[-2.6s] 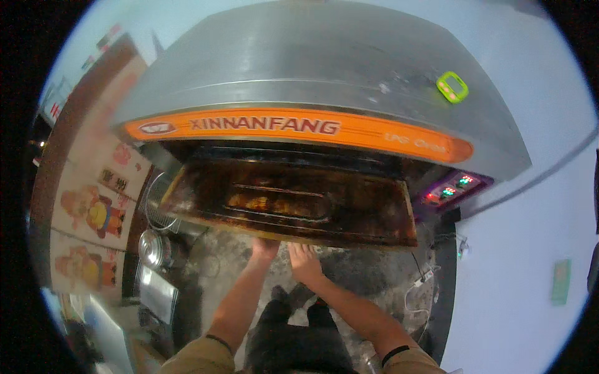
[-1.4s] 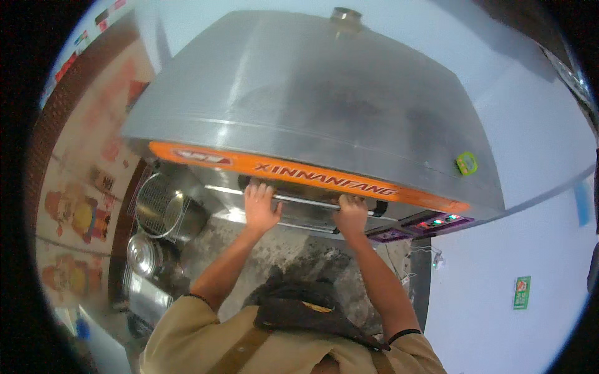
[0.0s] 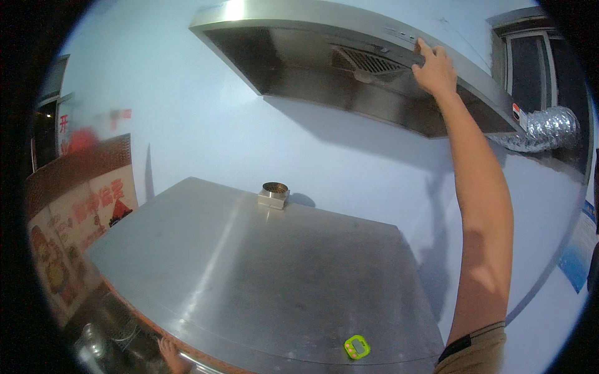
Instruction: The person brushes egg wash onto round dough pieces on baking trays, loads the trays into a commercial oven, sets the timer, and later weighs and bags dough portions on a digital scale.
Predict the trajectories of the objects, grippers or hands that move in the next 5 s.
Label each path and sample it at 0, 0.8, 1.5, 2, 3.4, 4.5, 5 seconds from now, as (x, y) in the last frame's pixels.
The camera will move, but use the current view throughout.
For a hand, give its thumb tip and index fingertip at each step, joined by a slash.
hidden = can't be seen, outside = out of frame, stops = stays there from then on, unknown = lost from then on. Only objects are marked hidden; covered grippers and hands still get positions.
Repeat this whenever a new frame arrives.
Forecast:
left hand: (187, 349)/(170, 337) (181, 353)/(171, 338) (187, 358)/(174, 341) outside outside outside outside
right hand: (415, 64)/(420, 41) (477, 313)/(485, 301) (489, 312)/(491, 309) (451, 168)/(454, 157) (416, 63)/(418, 38) outside outside

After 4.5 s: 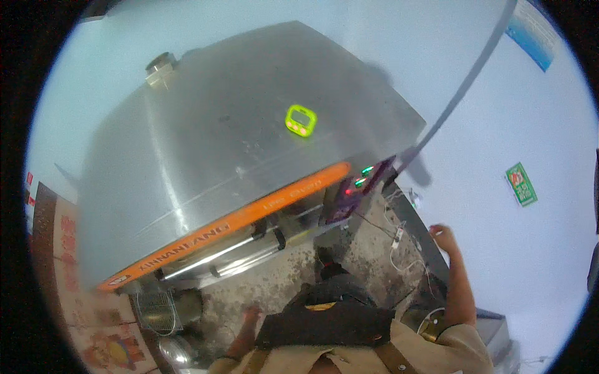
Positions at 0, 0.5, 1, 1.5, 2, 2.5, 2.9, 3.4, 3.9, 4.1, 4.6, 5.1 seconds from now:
left hand: (263, 308)/(260, 306) (277, 304)/(277, 307) (329, 342)/(325, 344) (343, 350)/(338, 351) (345, 351)/(338, 351) (342, 353)/(336, 355) stops
right hand: (429, 231)/(430, 230) (389, 243)/(389, 238) (373, 187)/(371, 181) (362, 186)/(363, 181) (359, 185)/(360, 184) (358, 183)/(360, 185) (358, 184)/(360, 186) (359, 183)/(360, 185) (363, 180)/(364, 179) (368, 174)/(368, 173) stops

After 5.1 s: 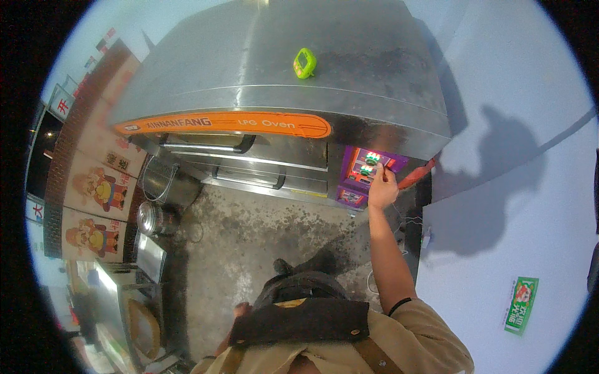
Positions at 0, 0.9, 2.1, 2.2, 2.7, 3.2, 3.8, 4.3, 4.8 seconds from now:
green digital timer: (304, 64) (304, 64) (304, 64) (304, 64) (301, 65) (307, 67) (252, 193) (240, 209) (250, 210)
left hand: (254, 305)/(249, 305) (254, 306)/(251, 305) (256, 307)/(253, 307) (256, 305)/(253, 306) (259, 304)/(257, 304) (251, 303)/(255, 304) (245, 240)/(228, 204) (227, 230)/(246, 181) (236, 232)/(252, 179)
right hand: (381, 165)/(383, 170) (378, 173)/(381, 175) (375, 174)/(378, 177) (365, 171)/(369, 171) (296, 69)/(293, 47) (305, 78)/(292, 56) (252, 193)/(246, 170) (257, 215)/(249, 181) (260, 211)/(256, 185)

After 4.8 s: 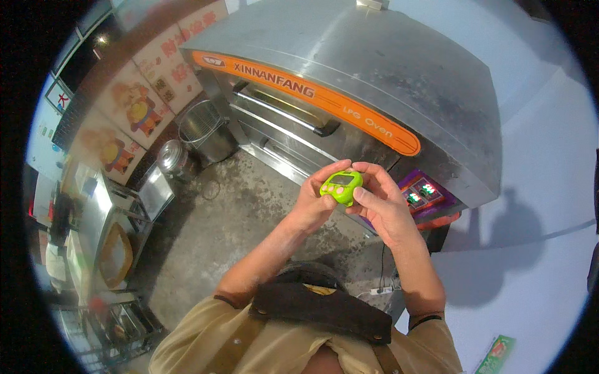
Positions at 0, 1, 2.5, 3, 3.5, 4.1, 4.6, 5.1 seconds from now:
green digital timer: (342, 186) (411, 200) (419, 155) (409, 141) (423, 116) (445, 107) stops
left hand: (329, 200)/(346, 161) (416, 216)/(436, 168) (414, 158)/(431, 106) (401, 150)/(420, 94) (417, 125)/(443, 88) (444, 116)/(459, 104) (443, 119)/(462, 109) (429, 106)/(447, 88)
right hand: (358, 190)/(356, 168) (411, 213)/(428, 173) (402, 142)/(433, 128) (404, 138)/(429, 120) (409, 183)/(425, 170) (357, 275)/(365, 271) (364, 283)/(371, 280) (365, 279)/(373, 274)

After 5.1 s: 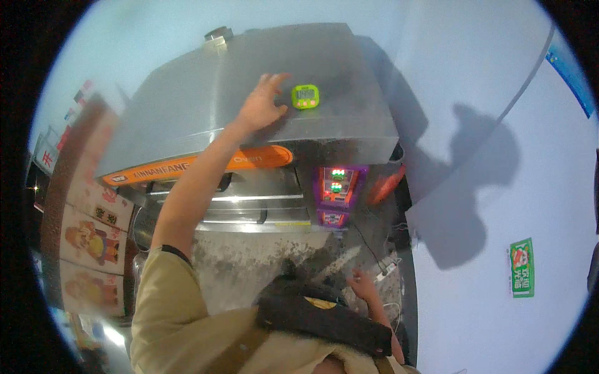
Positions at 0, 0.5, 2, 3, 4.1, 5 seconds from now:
left hand: (283, 107)/(289, 77) (278, 254)/(276, 245) (249, 311)/(247, 310) (249, 310)/(247, 309) (252, 310)/(251, 308) (260, 302)/(257, 301)
right hand: (348, 280)/(354, 270) (346, 249)/(350, 242) (343, 194)/(348, 197) (344, 194)/(349, 197) (345, 206)/(348, 208) (370, 287)/(367, 290)

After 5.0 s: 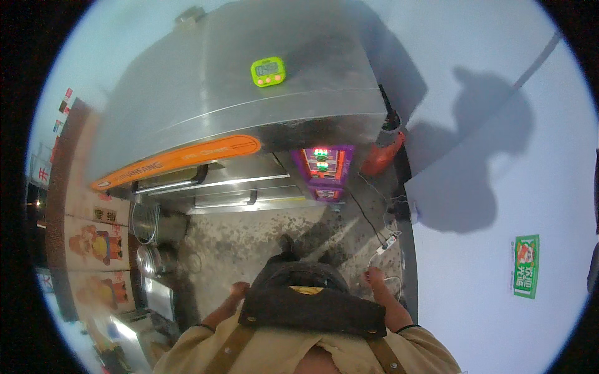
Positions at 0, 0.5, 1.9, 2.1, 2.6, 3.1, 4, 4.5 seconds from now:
left hand: (256, 286)/(254, 285) (254, 278)/(256, 278) (247, 277)/(248, 276) (273, 295)/(277, 294) outside outside outside outside
right hand: (368, 265)/(365, 268) (360, 285)/(360, 287) (220, 348)/(223, 347) (229, 352)/(233, 351) outside outside outside outside

